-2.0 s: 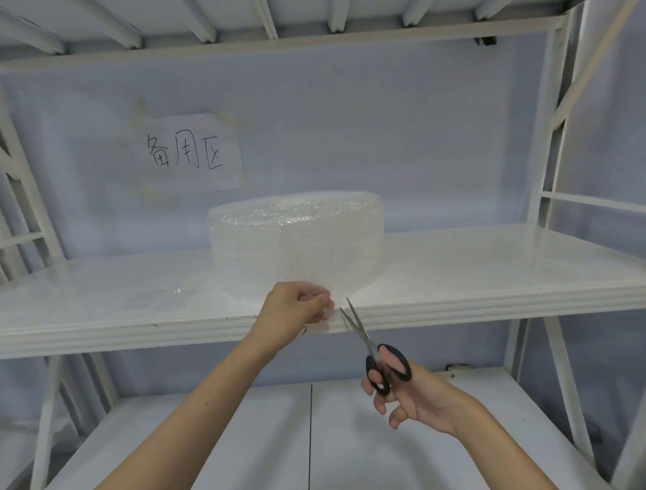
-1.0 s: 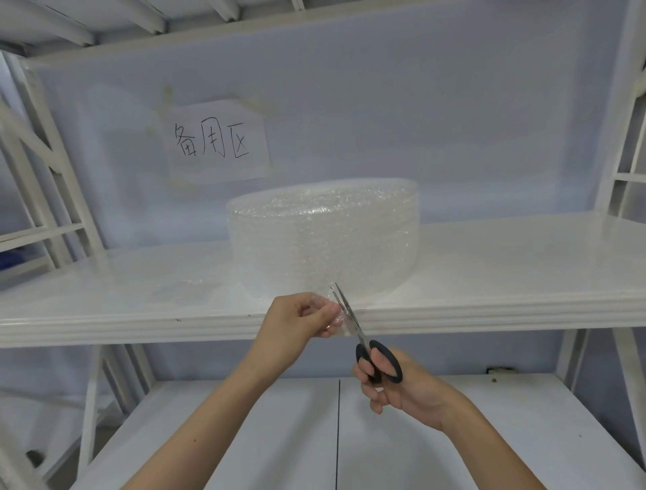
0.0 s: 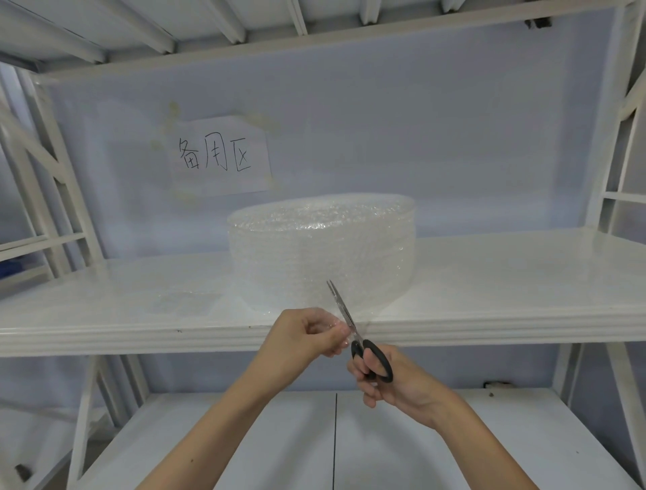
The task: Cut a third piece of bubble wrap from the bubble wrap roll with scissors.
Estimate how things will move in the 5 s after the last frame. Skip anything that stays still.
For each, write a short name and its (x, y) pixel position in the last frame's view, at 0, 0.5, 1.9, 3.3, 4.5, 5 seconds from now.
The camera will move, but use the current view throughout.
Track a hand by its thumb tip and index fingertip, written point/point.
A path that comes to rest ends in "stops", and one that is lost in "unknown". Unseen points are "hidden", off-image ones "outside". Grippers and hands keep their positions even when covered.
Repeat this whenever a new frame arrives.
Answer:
black-handled scissors: (359, 339) (358, 338) (350, 322) (342, 292) (345, 255) (444, 268)
small piece of clear bubble wrap: (337, 323) (326, 322) (321, 319) (327, 328) (319, 354) (313, 361)
left hand: (349, 326)/(347, 333) (327, 299)/(333, 310) (327, 296)/(331, 307) (333, 309)/(334, 321) (319, 325)/(323, 337) (312, 326)/(314, 337)
right hand: (359, 352)/(365, 373) (356, 353)/(364, 372) (343, 329)/(352, 354) (327, 304)/(323, 321) (324, 264)/(317, 290) (425, 266)/(436, 302)

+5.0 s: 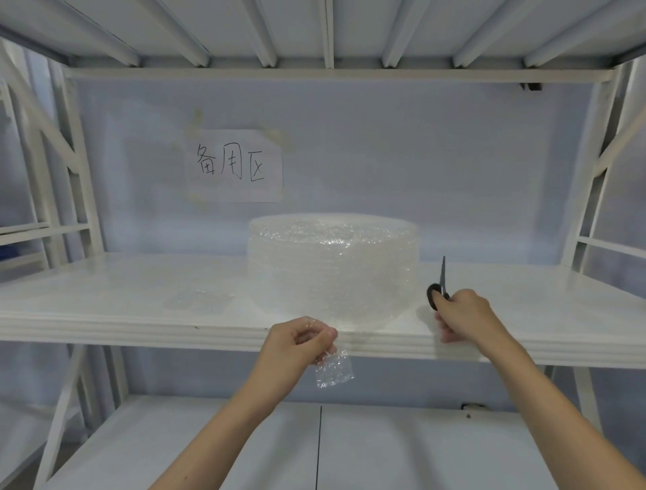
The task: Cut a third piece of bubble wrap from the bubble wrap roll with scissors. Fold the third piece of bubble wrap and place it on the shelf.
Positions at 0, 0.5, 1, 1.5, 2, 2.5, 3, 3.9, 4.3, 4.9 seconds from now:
black-handled scissors: (442, 289) (442, 294) (448, 309) stops
small piece of clear bubble wrap: (331, 362) (321, 354) (296, 330) (274, 338) (246, 319) (245, 318) (230, 310) (191, 295) (204, 296) (209, 298)
left hand: (332, 330)/(333, 340) (319, 322)/(321, 331) (307, 312)/(311, 318) (271, 317)/(273, 327) (225, 303)/(233, 290) (223, 313)/(236, 304) (220, 307)/(221, 291) (176, 297)/(171, 301) (191, 300)/(188, 303) (196, 299)/(194, 302)
right hand: (430, 286)/(436, 318) (444, 304)/(447, 297) (371, 277)/(385, 305) (278, 316)/(276, 319) (250, 309)/(245, 302) (242, 305)/(232, 305) (234, 294)/(233, 287) (198, 295)/(204, 281) (208, 303)/(211, 299) (226, 279)/(221, 274)

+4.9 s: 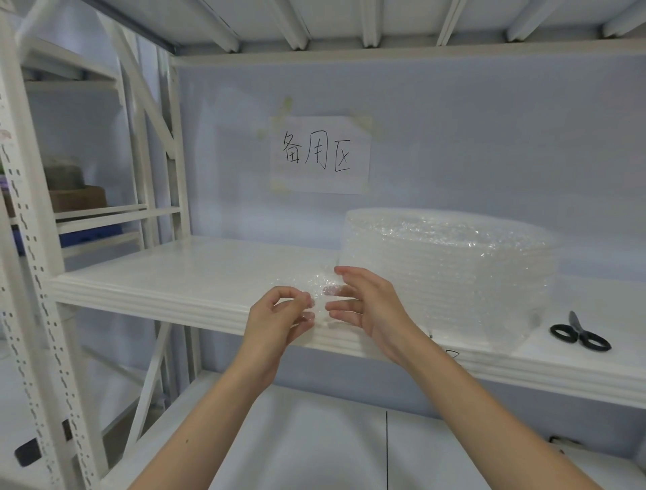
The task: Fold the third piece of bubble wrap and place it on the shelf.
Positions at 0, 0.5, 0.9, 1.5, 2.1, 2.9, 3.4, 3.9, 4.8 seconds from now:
small piece of clear bubble wrap: (321, 296) (324, 296) (322, 298) (313, 301) (260, 280) (252, 289) (283, 293) stops
left hand: (309, 296)/(307, 299) (312, 294)/(311, 298) (312, 294)/(310, 297) (302, 300)/(299, 302) (239, 287)/(235, 283) (223, 287)/(236, 284) (234, 285)/(244, 277) (248, 289)/(262, 282) (251, 301)/(265, 293)
right hand: (341, 278)/(333, 272) (329, 297)/(331, 280) (332, 302)/(328, 285) (321, 284)/(321, 280) (261, 261)/(264, 254) (253, 266)/(263, 272) (315, 285)/(309, 272) (310, 295)/(326, 308) (310, 297)/(316, 286)

